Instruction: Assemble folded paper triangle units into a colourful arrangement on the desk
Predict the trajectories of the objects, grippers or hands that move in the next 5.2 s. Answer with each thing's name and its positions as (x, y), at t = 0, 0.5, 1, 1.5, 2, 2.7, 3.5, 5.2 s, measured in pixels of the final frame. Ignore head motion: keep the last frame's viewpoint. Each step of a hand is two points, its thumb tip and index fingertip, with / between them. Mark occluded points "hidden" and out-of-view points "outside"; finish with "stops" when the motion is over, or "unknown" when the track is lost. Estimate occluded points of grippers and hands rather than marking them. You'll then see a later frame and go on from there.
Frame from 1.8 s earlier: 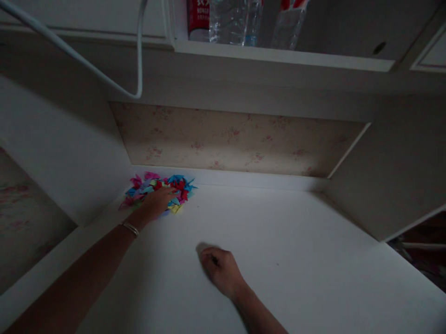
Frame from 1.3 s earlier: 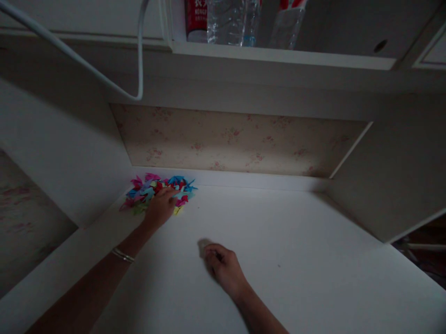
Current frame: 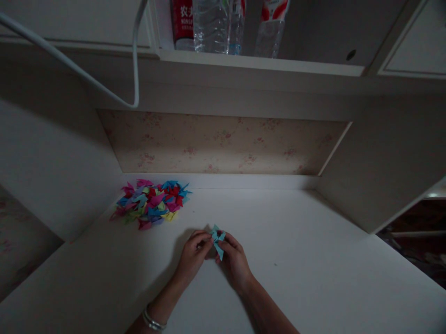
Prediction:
light blue paper crane: (217, 240) (215, 238) (219, 216) (240, 189) (239, 189) stops
left hand: (213, 239)/(214, 239) (211, 236)/(213, 235) (216, 218)/(217, 218) (237, 191)/(238, 193) (236, 190)/(236, 190) (235, 193)/(232, 191) (189, 245)/(189, 241) (188, 246)/(193, 250)
right hand: (219, 241)/(216, 233) (220, 239)/(216, 232) (224, 237)/(219, 242) (212, 253)/(206, 262) (213, 258)/(214, 260) (217, 255)/(214, 261) (210, 251)/(206, 262) (149, 200)/(147, 196)

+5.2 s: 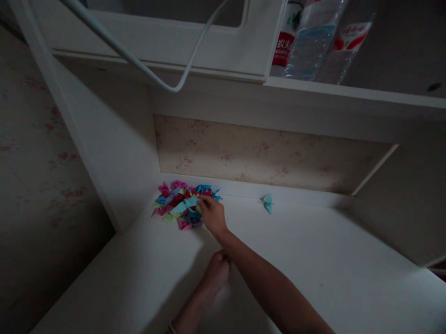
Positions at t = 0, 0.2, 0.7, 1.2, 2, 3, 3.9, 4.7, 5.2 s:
light blue paper crane: (188, 203) (217, 231) (250, 265) (247, 254) (245, 257) (248, 255) (270, 213) stops
left hand: (238, 253)/(241, 258) (236, 252)/(236, 253) (246, 266)/(248, 261) (244, 263)/(244, 262) (243, 264)/(245, 257) (244, 259)/(241, 254) stops
right hand: (200, 202)/(196, 198) (229, 224)/(225, 220) (257, 253)/(255, 249) (267, 245)/(257, 247) (254, 258)/(246, 253) (255, 253)/(252, 256) (275, 213)/(272, 214) (278, 215)/(275, 216) (279, 216)/(278, 211)

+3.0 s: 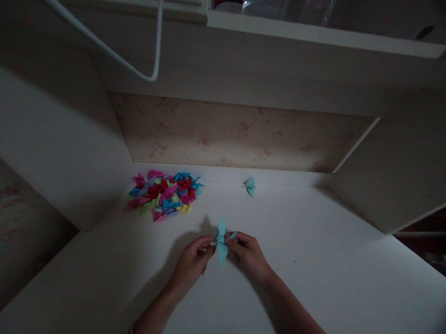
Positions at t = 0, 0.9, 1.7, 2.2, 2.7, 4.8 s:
light blue paper crane: (222, 241) (251, 197) stops
magenta paper crane: (170, 191) (170, 191) (170, 191) (170, 191) (170, 191) (230, 227)
left hand: (215, 246)/(215, 241) (212, 243)/(214, 242) (213, 245)/(215, 247) (213, 246)/(216, 248) (213, 247)/(215, 248) (233, 229)/(229, 222)
right hand: (227, 239)/(224, 243) (255, 197)/(254, 198) (258, 199)/(256, 199) (260, 199)/(259, 194) (246, 246)/(244, 247) (240, 262)/(235, 263)

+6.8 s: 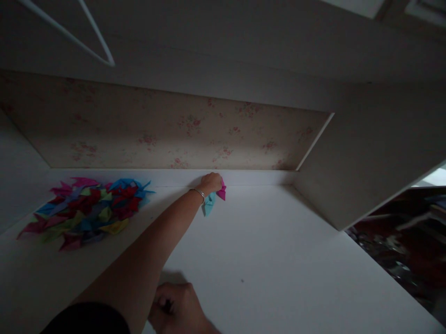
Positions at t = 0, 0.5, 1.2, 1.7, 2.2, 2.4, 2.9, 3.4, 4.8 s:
yellow paper crane: (117, 226) (117, 226) (117, 226) (117, 226) (117, 226) (117, 226) (114, 226) (144, 253) (150, 272)
left hand: (222, 187)/(220, 182) (222, 187)/(220, 186) (171, 234)/(168, 248) (139, 291)/(118, 315) (130, 296)/(109, 317) (130, 297)/(111, 318) (132, 298)/(114, 319) (127, 283)/(122, 302) (134, 281)/(139, 284)
right hand: (157, 316)/(154, 323) (157, 314)/(147, 322) (152, 314)/(143, 322) (145, 307)/(146, 313) (132, 260)/(135, 262) (119, 236)/(121, 229) (117, 231)/(113, 228) (144, 260)/(153, 247) (157, 271)/(167, 256)

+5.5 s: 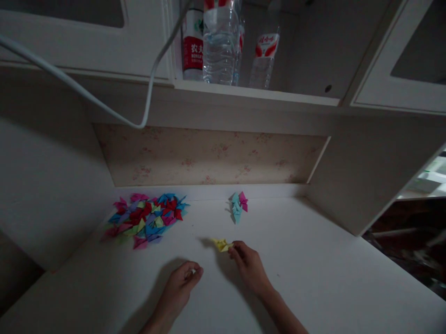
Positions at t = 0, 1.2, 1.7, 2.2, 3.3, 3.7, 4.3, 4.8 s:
yellow paper crane: (222, 245) (240, 226) stops
pink paper crane: (140, 243) (140, 243) (140, 243) (139, 243) (240, 241) (246, 235) stops
left hand: (203, 267)/(201, 273) (206, 273)/(205, 280) (157, 252)/(159, 254) (131, 247)/(141, 239) (235, 241)/(237, 234) (245, 235)/(246, 235) (239, 234)/(241, 234) (240, 234)/(242, 234)
right hand: (231, 248)/(229, 250) (258, 229)/(253, 225) (263, 278)/(259, 273) (262, 278)/(258, 276) (265, 275)/(259, 278) (268, 274)/(260, 279) (268, 272)/(261, 276) (267, 271)/(261, 275)

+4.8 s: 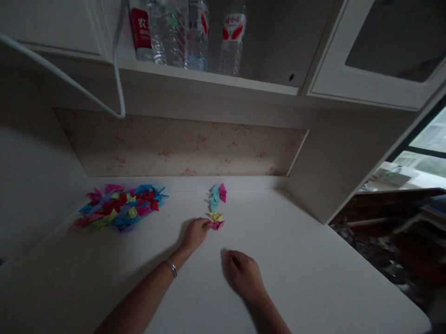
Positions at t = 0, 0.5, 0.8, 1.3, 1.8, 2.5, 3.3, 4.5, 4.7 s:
magenta paper crane: (144, 209) (144, 209) (144, 209) (144, 209) (144, 209) (183, 233) (213, 237) (217, 236) (217, 237)
left hand: (211, 224)/(214, 225) (173, 249)/(176, 248) (147, 259)/(150, 258) (142, 262)/(147, 262) unknown
right hand: (230, 257)/(225, 262) (226, 261)/(223, 263) (224, 263)/(221, 264) (159, 237)/(156, 235) (148, 224)/(143, 218) (186, 240)/(189, 239) (221, 237)/(221, 232) (225, 235)/(225, 227) (226, 235)/(227, 227)

